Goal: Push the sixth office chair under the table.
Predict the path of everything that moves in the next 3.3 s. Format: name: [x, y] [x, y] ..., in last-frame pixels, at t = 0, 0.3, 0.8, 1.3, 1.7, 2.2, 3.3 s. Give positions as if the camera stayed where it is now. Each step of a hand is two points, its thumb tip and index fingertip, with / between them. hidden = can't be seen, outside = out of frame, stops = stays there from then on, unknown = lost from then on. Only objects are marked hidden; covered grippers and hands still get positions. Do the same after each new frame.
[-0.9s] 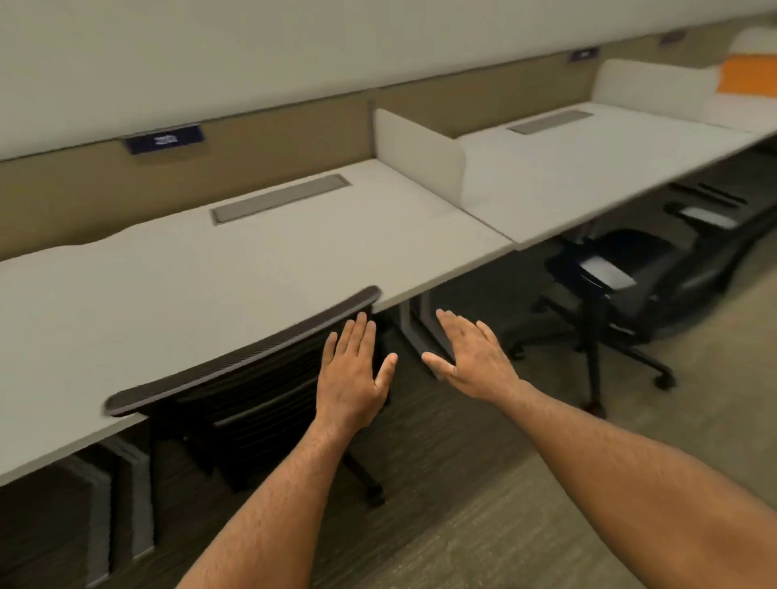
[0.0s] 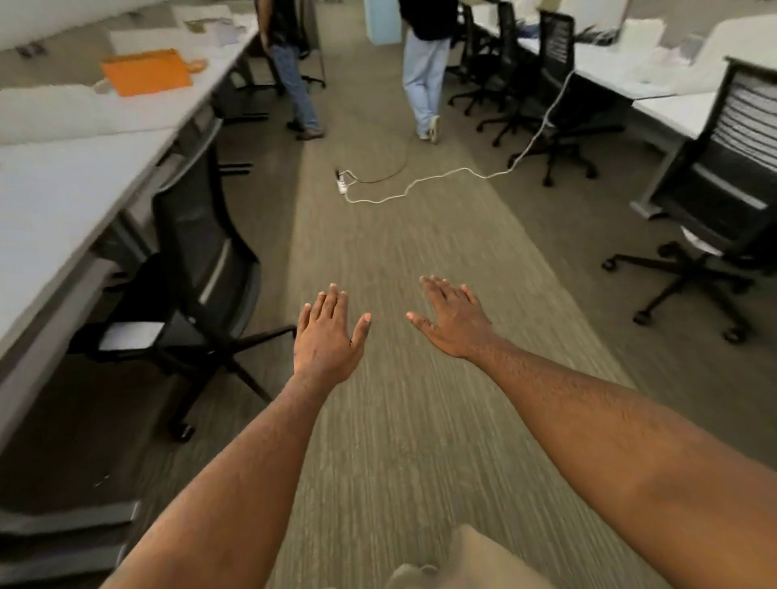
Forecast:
black mesh-back office chair: [194, 285] [194, 285] [194, 285] [194, 285] [194, 285] [194, 278] [136, 281]
left hand: [366, 316]/[339, 294] [403, 272]/[376, 255] [370, 206]/[349, 201] [271, 153]/[245, 152] [195, 149]/[167, 166] [143, 158]/[116, 192] [61, 172]/[59, 206]
right hand: [413, 312]/[428, 276] [456, 274]/[470, 246] [416, 208]/[426, 192] [312, 163]/[311, 154] [232, 135]/[216, 124] [175, 120]/[167, 127] [104, 136]/[100, 142]

